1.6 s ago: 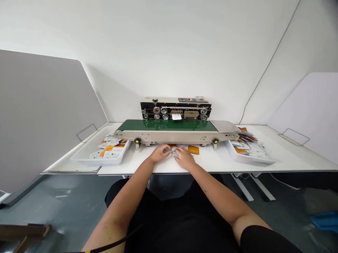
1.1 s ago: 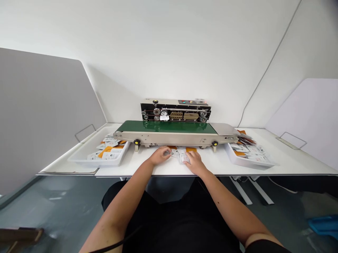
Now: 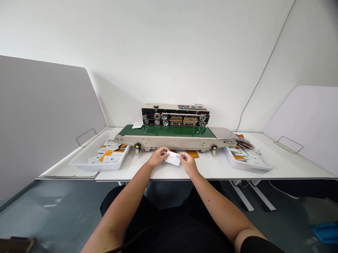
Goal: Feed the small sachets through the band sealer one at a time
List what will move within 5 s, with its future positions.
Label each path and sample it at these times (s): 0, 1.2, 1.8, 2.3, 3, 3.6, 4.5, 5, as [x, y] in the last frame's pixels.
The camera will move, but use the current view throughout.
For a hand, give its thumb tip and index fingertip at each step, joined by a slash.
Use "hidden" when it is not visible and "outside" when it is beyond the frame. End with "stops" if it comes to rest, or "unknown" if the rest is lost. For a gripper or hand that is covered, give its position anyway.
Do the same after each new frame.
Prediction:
white printed sachet: [173, 158] [212, 124] [195, 123] [183, 123] [183, 123] [183, 123] [183, 123] hidden
white printed sachet: hidden [185, 161] [185, 161] [175, 159] [175, 158] [174, 155] [192, 134] [201, 123]
left hand: [170, 154]/[168, 152] [171, 155]/[169, 155] [171, 155]/[169, 155] [175, 165]/[176, 155] [173, 164]/[175, 153] [172, 160]/[172, 149] [168, 154]/[168, 149] [169, 154]/[169, 151]
right hand: [180, 156]/[179, 154] [213, 125]/[214, 125] [201, 123]/[202, 123] [175, 163]/[176, 155] [176, 163]/[174, 153] [175, 161]/[176, 149] unknown

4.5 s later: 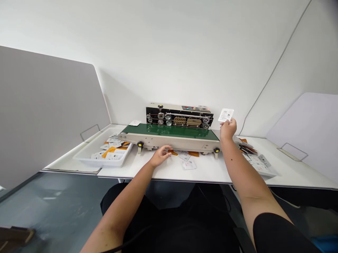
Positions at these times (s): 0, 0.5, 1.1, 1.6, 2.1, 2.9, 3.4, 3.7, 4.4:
white printed sachet: [197, 135] [206, 125] [190, 123] [190, 123] [190, 123] [190, 123] [190, 123] [190, 123] hidden
white printed sachet: [190, 164] [190, 164] [190, 164] [182, 169] [178, 165] [171, 148] [178, 153] [190, 130] [208, 126]
left hand: [171, 154]/[171, 148] [172, 154]/[172, 151] [172, 155]/[172, 152] [173, 156]/[173, 154] [174, 160]/[175, 157] [169, 149]/[168, 148] [173, 157]/[175, 154] [172, 157]/[173, 154] [171, 157]/[172, 155]

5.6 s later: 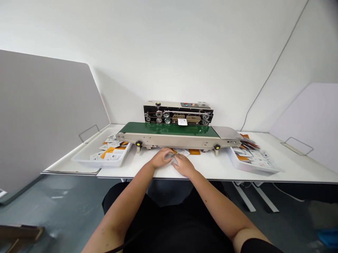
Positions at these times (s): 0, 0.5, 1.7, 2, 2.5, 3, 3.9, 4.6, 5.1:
white printed sachet: [174, 160] [173, 158] [176, 165] [185, 143] [212, 123] [190, 123] [129, 124] stops
orange sachet: [173, 151] [173, 151] [173, 151] [173, 151] [173, 151] [173, 151] [176, 155] [176, 157] [178, 161]
right hand: [173, 164]/[172, 155] [171, 172]/[169, 159] [176, 160]/[175, 160] [189, 142]/[188, 140] [214, 123]/[217, 121] unknown

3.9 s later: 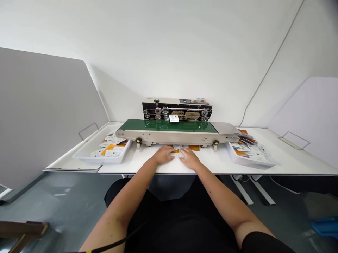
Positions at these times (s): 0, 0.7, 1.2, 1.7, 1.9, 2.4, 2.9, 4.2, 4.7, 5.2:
orange sachet: [175, 151] [175, 152] [177, 156] [177, 161] [177, 162] [175, 158] [174, 151] [197, 118] [179, 116] [179, 116]
left hand: [175, 158]/[177, 150] [173, 150]/[174, 151] [175, 157]/[175, 152] [175, 159]/[176, 154] [175, 159]/[175, 155] [173, 153]/[171, 150] [171, 149]/[169, 146] [171, 149]/[168, 149] [172, 151]/[169, 151] [173, 154]/[174, 151]
right hand: [179, 157]/[179, 149] [179, 158]/[177, 148] [181, 154]/[178, 155] [179, 156]/[177, 155] [179, 156]/[178, 156] [182, 153]/[181, 152] [180, 153]/[180, 149] [202, 117]/[205, 118] [197, 126]/[197, 124] [181, 155]/[184, 145]

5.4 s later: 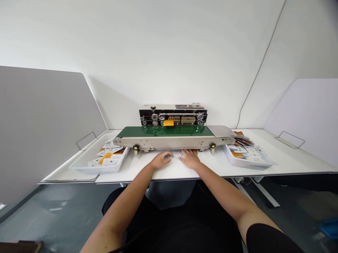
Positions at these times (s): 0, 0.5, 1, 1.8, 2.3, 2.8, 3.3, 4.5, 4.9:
white printed sachet: [176, 155] [172, 162] [175, 159] [173, 165] [205, 109] [202, 123] hidden [159, 124] [159, 124]
orange sachet: [190, 152] [181, 159] [181, 159] [181, 159] [181, 159] [181, 159] [181, 159] [178, 171] [184, 161]
left hand: [172, 160]/[173, 156] [173, 168]/[176, 156] [171, 158]/[171, 158] [171, 159]/[168, 156] [170, 156]/[169, 154] [171, 157]/[169, 156] [171, 158]/[169, 157] [172, 162]/[173, 157] [171, 158]/[173, 155]
right hand: [179, 158]/[181, 150] [175, 166]/[172, 159] [180, 157]/[179, 160] [177, 162]/[175, 160] [208, 114]/[209, 111] [205, 125]/[206, 124] unknown

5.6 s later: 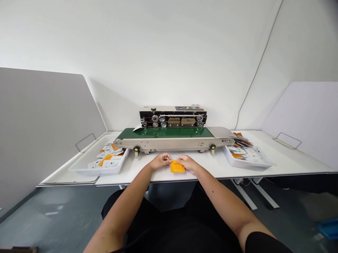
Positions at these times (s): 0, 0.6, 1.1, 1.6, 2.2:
orange sachet: [177, 167] [216, 116] [197, 125] [207, 123] [190, 124]
right hand: [175, 160]/[177, 162] [218, 118]/[220, 118] [201, 124]/[203, 124] [207, 124]/[211, 123] [192, 124]/[195, 124]

